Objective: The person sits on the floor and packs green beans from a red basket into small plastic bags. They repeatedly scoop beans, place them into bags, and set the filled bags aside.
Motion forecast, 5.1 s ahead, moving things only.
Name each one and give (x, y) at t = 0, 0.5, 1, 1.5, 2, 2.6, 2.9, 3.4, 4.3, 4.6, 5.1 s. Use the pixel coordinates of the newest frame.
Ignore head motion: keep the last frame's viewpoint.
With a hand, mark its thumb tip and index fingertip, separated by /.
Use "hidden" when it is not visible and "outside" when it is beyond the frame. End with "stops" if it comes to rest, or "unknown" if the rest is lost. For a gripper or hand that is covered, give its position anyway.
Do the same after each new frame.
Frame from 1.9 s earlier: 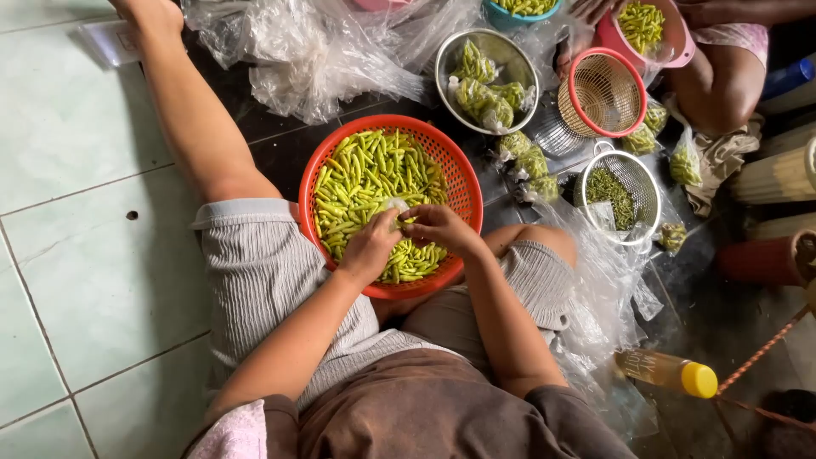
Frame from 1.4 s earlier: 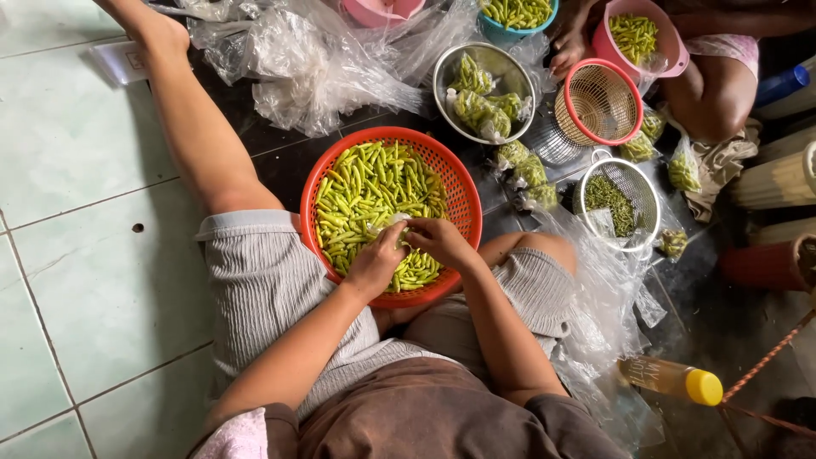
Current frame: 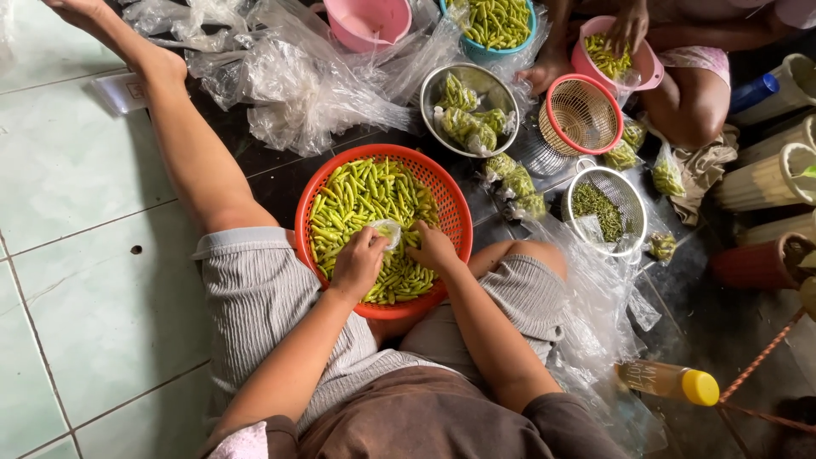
right hand: (404, 252)/(411, 229) (416, 245)/(413, 226) (420, 234)/(417, 218) (392, 233)/(388, 218) (390, 237)/(384, 229) (385, 242)/(383, 235) (390, 240)/(382, 231) (392, 263)/(399, 236) (397, 262)/(399, 235) (399, 269)/(396, 245) (405, 254)/(407, 240)

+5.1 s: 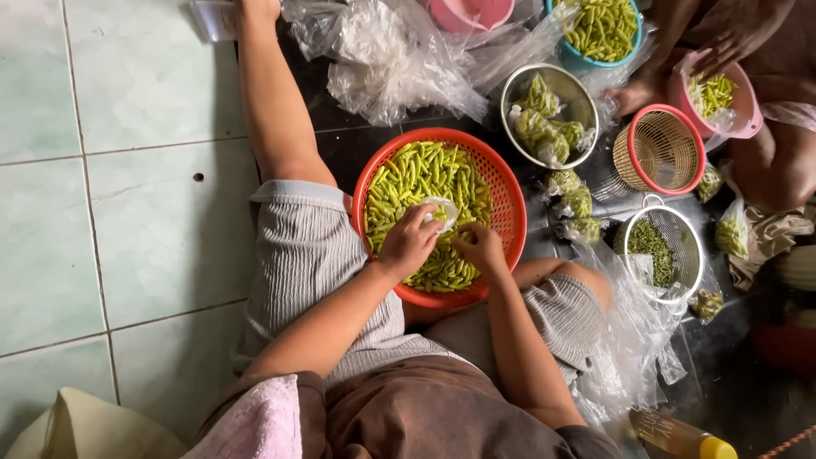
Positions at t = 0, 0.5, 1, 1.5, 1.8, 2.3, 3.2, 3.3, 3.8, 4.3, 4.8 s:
handful of green beans: (463, 238) (477, 210) (451, 210) hidden hidden hidden hidden hidden hidden hidden hidden
handful of green beans: hidden hidden hidden hidden hidden hidden hidden hidden hidden (469, 238) (462, 221)
right hand: (452, 244)/(457, 230) (465, 212)/(468, 204) (450, 225)/(444, 201) (456, 255)/(453, 225) (331, 227)/(351, 231) (459, 230)/(457, 224) (449, 252)/(467, 223) (446, 251)/(466, 225) (449, 253)/(458, 228) (462, 246)/(459, 234) (457, 227)/(456, 212)

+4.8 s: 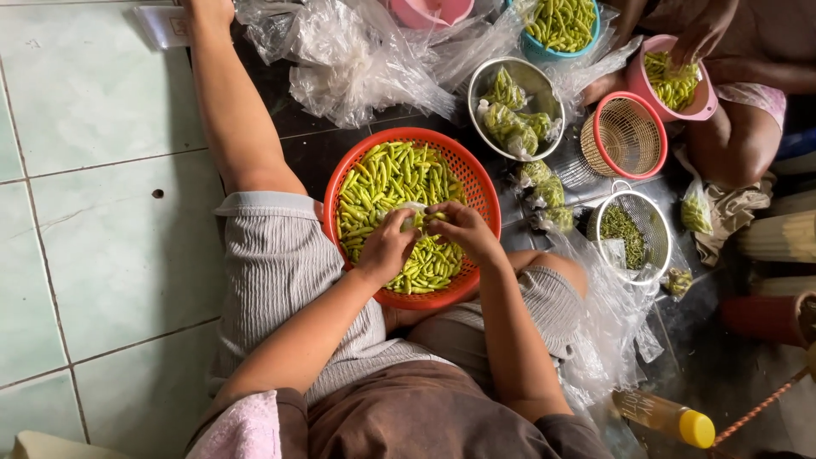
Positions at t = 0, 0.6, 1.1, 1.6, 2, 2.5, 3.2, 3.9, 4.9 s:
small clear plastic bag: (411, 217) (411, 218) (414, 219) (413, 215) (410, 214) (416, 218) (413, 220) (424, 202) (423, 195)
left hand: (414, 237)/(416, 237) (413, 237)/(417, 236) (411, 234)/(410, 225) (407, 232)/(412, 221) (407, 229)/(404, 206) (407, 235)/(413, 222) (409, 238)/(414, 222) (413, 216)/(426, 210) (413, 211)/(425, 199)
right hand: (430, 226)/(428, 211) (426, 218)/(429, 209) (418, 257)/(433, 232) (424, 256)/(433, 236) (424, 254)/(424, 236) (439, 225)/(442, 212) (430, 215)/(431, 202) (444, 213)/(446, 206) (408, 258)/(411, 238)

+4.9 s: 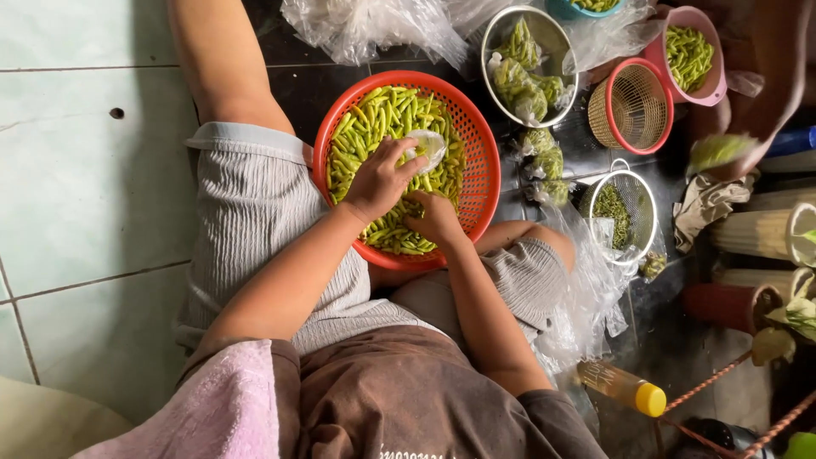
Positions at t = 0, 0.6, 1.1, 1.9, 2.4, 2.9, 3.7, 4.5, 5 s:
small clear plastic bag: (425, 152) (428, 161) (425, 167) (428, 167) (427, 164) (429, 168) (421, 156) (425, 160) (426, 169)
handful of green beans: hidden (457, 190) (437, 168) hidden hidden hidden hidden hidden hidden
left hand: (411, 168)/(426, 156) (415, 177)/(431, 171) (419, 181)/(433, 179) (418, 184)/(419, 181) (416, 174)/(416, 172) (421, 178)/(421, 180) (415, 162)/(416, 165) (419, 169)/(419, 170) (417, 180)/(420, 180)
right hand: (400, 218)/(404, 196) (448, 204)/(450, 182) (433, 184)/(433, 154) (445, 160)/(458, 148) (442, 185)/(441, 178) (448, 174)/(460, 165) (398, 209)/(401, 197) (388, 229)/(384, 214) (449, 211)/(448, 194)

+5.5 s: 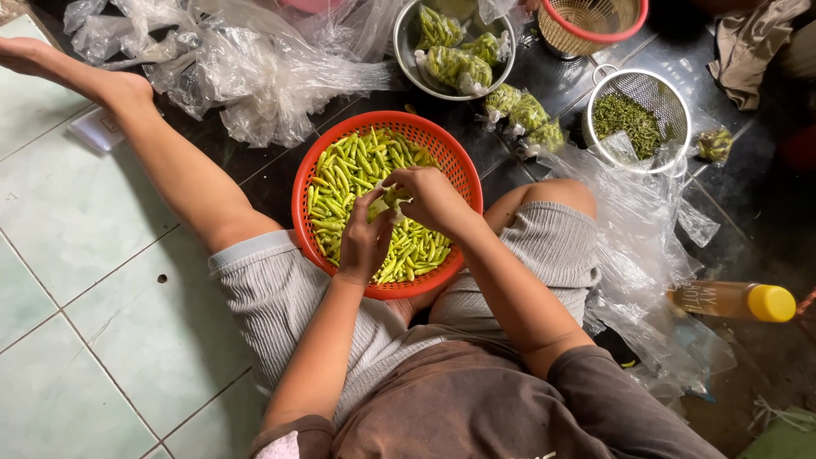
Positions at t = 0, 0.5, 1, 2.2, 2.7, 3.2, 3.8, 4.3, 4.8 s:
small clear plastic bag: (386, 204) (388, 206) (392, 201) (432, 190) (437, 222) (434, 175) (455, 195) (415, 222) (403, 216)
left hand: (390, 218)/(393, 214) (394, 217)/(397, 212) (393, 218)/(396, 216) (427, 220)/(384, 162) (427, 246)/(435, 236) (431, 217)/(427, 199) (447, 232)/(441, 240) (374, 236)/(385, 228) (379, 212)/(398, 218)
right hand: (400, 207)/(384, 188) (406, 208)/(387, 203) (391, 207)/(401, 177) (391, 200)/(386, 215) (466, 142)/(464, 151) (456, 149)/(459, 142) (504, 125)/(504, 115) (384, 231)/(389, 199) (391, 226)/(400, 231)

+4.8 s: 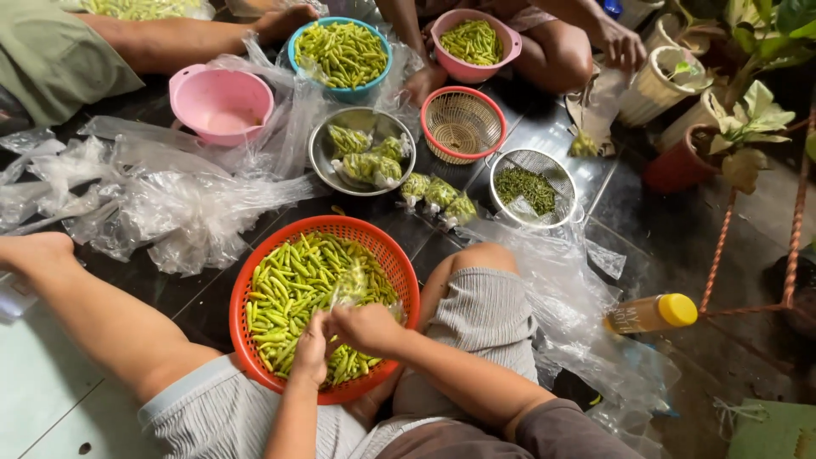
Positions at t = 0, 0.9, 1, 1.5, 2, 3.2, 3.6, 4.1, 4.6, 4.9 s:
small clear plastic bag: (342, 310) (330, 327) (333, 329) (345, 320) (347, 315) (337, 323) (341, 313) stops
left hand: (319, 310)/(339, 312) (319, 330)/(325, 323) (324, 331)/(327, 321) (335, 324)/(338, 316) (334, 322)/(345, 320) (332, 315)/(331, 310) (329, 312)/(330, 307) (337, 318)/(334, 309) (340, 310)/(333, 310) (340, 309)/(336, 311)
right hand: (331, 323)/(341, 325) (324, 328)/(333, 319) (324, 329)/(337, 320) (337, 305)/(340, 306) (335, 310)/(335, 299) (330, 320)/(330, 310) (334, 308)/(341, 286) (334, 306)/(335, 292) (335, 302)/(338, 289) (342, 303)/(333, 294)

